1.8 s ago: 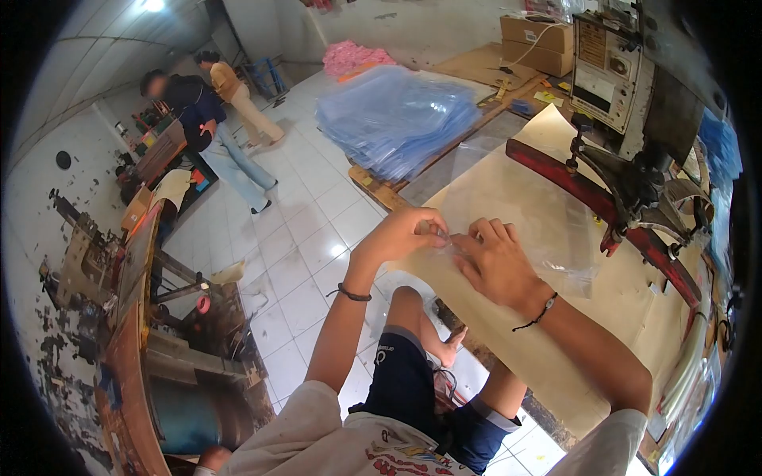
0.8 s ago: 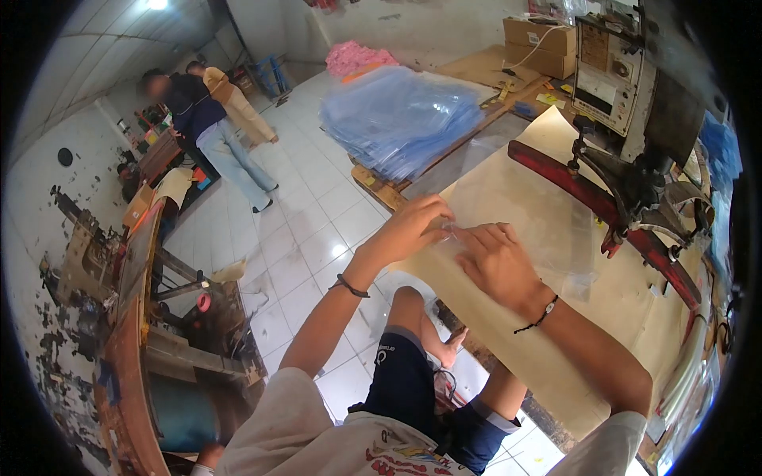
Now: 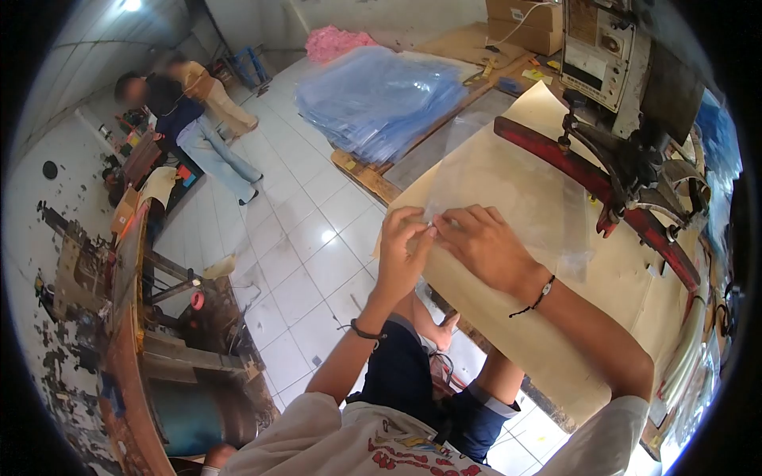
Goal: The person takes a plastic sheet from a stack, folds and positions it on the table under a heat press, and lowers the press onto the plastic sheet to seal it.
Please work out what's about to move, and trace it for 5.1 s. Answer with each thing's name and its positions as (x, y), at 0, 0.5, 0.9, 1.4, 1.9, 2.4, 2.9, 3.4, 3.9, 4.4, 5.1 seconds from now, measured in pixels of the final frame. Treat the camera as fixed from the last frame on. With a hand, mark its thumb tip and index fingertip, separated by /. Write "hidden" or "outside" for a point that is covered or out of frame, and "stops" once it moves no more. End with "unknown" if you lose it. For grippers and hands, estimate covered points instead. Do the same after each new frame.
clear plastic sheet: (512, 195) (502, 193) (505, 191) (504, 193) (507, 195) (507, 197) (506, 197) (507, 197) (509, 197) (508, 195) (525, 210)
left hand: (431, 235)/(430, 227) (427, 230)/(423, 217) (427, 242)/(427, 222) (439, 277)/(424, 230) (431, 278)/(429, 235) (438, 284)/(434, 241) (428, 297)/(430, 247) (410, 276)/(421, 232) (414, 255)/(435, 213) (418, 253)/(434, 211) (427, 256)/(439, 209)
right hand: (451, 247)/(440, 222) (448, 250)/(439, 226) (448, 250)/(440, 223) (437, 267)/(435, 221) (438, 273)/(435, 220) (441, 272)/(431, 219) (442, 271)/(434, 221) (441, 275)/(435, 221) (445, 276)/(444, 226) (495, 285)/(504, 236) (554, 282)/(582, 237)

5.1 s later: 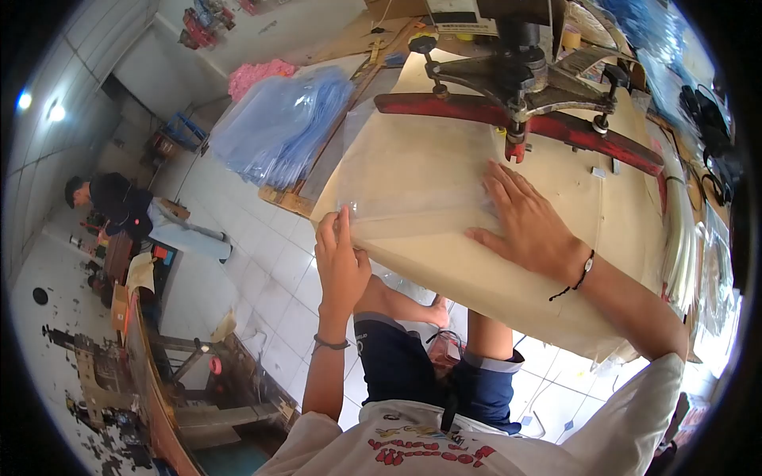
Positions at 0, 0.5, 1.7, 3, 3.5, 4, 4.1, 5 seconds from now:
clear plastic sheet: (421, 173) (416, 171) (387, 182) (408, 233) (402, 244) (406, 258) (410, 254) (378, 309)
left hand: (356, 250)/(344, 206) (354, 252)/(343, 205) (340, 262)/(345, 239) (366, 149)/(369, 152) (358, 160)/(362, 158) (335, 169)/(322, 156) (322, 294)/(332, 287) (435, 389)/(442, 377)
right hand: (477, 230)/(493, 173) (492, 219)/(489, 178) (476, 246)/(481, 186) (483, 222)/(491, 227) (479, 206)/(496, 217) (491, 221)/(510, 222) (496, 240)/(514, 231) (458, 365)/(466, 315)

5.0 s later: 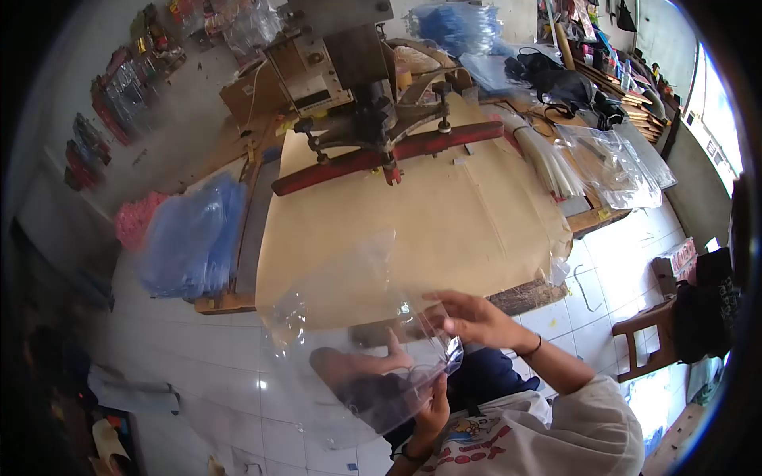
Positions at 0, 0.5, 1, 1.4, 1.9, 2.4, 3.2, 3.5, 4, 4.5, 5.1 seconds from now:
clear plastic sheet: (355, 339) (384, 377) (327, 317) (327, 293) (317, 262) (341, 218) (364, 205) (384, 178) (389, 176) (399, 156) (401, 167)
left hand: (442, 378)/(440, 368) (444, 394)/(449, 382) (376, 405)/(376, 390) (338, 378)/(335, 356) (293, 334)/(295, 309) (289, 271)/(294, 255) (301, 239)/(305, 229) (320, 206)/(324, 201) (324, 206)/(329, 202) (345, 175)/(346, 171) (372, 201)/(334, 173)
right hand: (442, 324)/(422, 297) (402, 308)/(397, 299) (401, 274)/(389, 240) (396, 248)/(389, 239) (389, 225)/(384, 212) (405, 203)/(399, 190) (430, 185)/(422, 173) (448, 177)/(442, 167) (454, 171)/(447, 164) (458, 144)/(454, 142) (457, 152)/(454, 151)

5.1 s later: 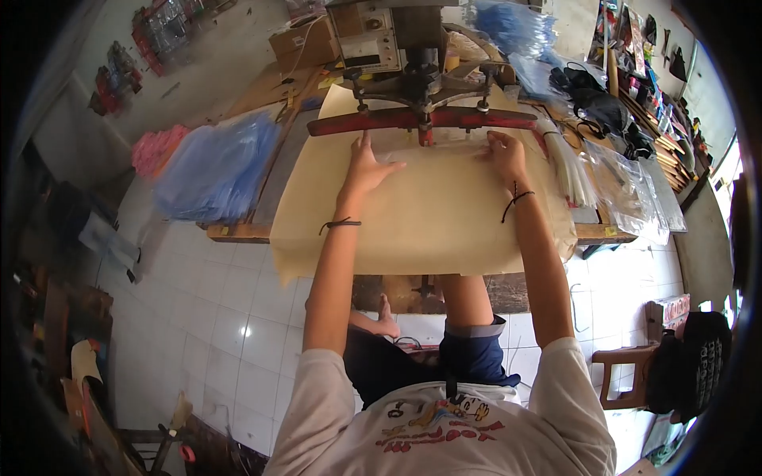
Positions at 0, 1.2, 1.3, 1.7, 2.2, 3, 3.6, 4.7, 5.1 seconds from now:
clear plastic sheet: (433, 137) (434, 129) (436, 130) (435, 131) (437, 131) (438, 132) (440, 131) (447, 134) (450, 135)
left hand: (401, 161)/(370, 129) (395, 140)/(392, 133) (394, 141)/(393, 132) (389, 142)/(394, 134) (393, 140)/(394, 133) (394, 140)/(396, 131) (411, 141)/(406, 136) (415, 151)/(404, 140) (411, 156)/(399, 145)
right hand: (488, 136)/(486, 136) (494, 146)/(486, 132) (495, 146)/(486, 132) (492, 145)/(485, 134) (490, 142)/(485, 131) (490, 144)/(484, 133) (490, 147)/(480, 134) (476, 170)/(486, 139) (477, 163)/(486, 137)

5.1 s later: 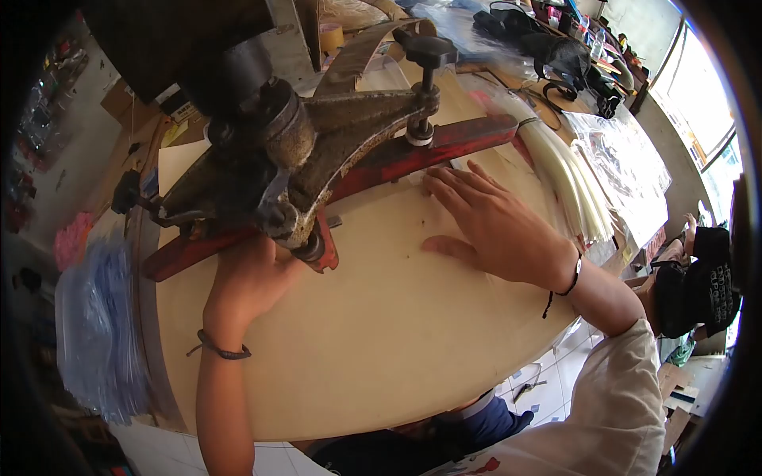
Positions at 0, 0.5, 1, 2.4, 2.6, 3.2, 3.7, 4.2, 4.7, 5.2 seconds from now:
clear plastic sheet: (363, 190) (355, 200) (340, 205) (368, 194) (366, 194) (353, 202) stops
left hand: (307, 255)/(282, 229) (313, 245)/(285, 216) (317, 248)/(278, 222) (328, 271)/(311, 273) (328, 268)/(315, 248) (308, 277)/(287, 278) (308, 273)/(280, 292) (305, 271)/(287, 288) (306, 272)/(284, 294) (314, 279)/(297, 284)
right hand: (431, 242)/(434, 177) (427, 238)/(422, 188) (430, 247)/(424, 190) (437, 240)/(435, 186) (435, 243)/(432, 180) (439, 237)/(434, 176) (436, 231)/(434, 183) stops

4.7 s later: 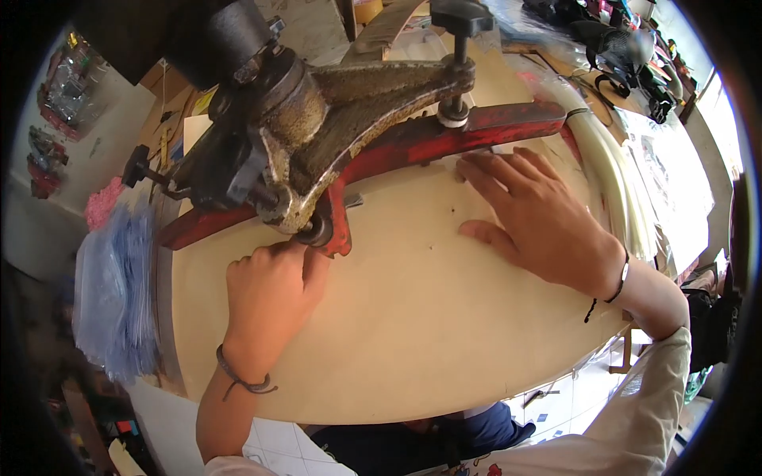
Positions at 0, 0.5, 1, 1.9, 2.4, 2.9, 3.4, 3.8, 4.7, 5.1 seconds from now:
clear plastic sheet: (381, 176) (379, 182) (386, 176) (392, 170) (370, 179) (349, 188) (324, 201) (325, 197) (422, 162) (413, 163)
left hand: (320, 253)/(296, 273) (327, 260)/(309, 264) (396, 291)/(375, 203) (439, 265)/(415, 184) (439, 266)/(410, 191) (396, 285)/(373, 197) (334, 296)/(286, 225) (325, 282)/(283, 237) unknown
right hand: (468, 224)/(474, 169) (465, 227)/(471, 170) (470, 226)/(476, 164) (461, 236)/(471, 169) (465, 232)/(464, 167) (467, 232)/(455, 167) (480, 237)/(458, 169) (468, 230)/(458, 167) (527, 209)/(520, 166) (514, 209)/(511, 171)

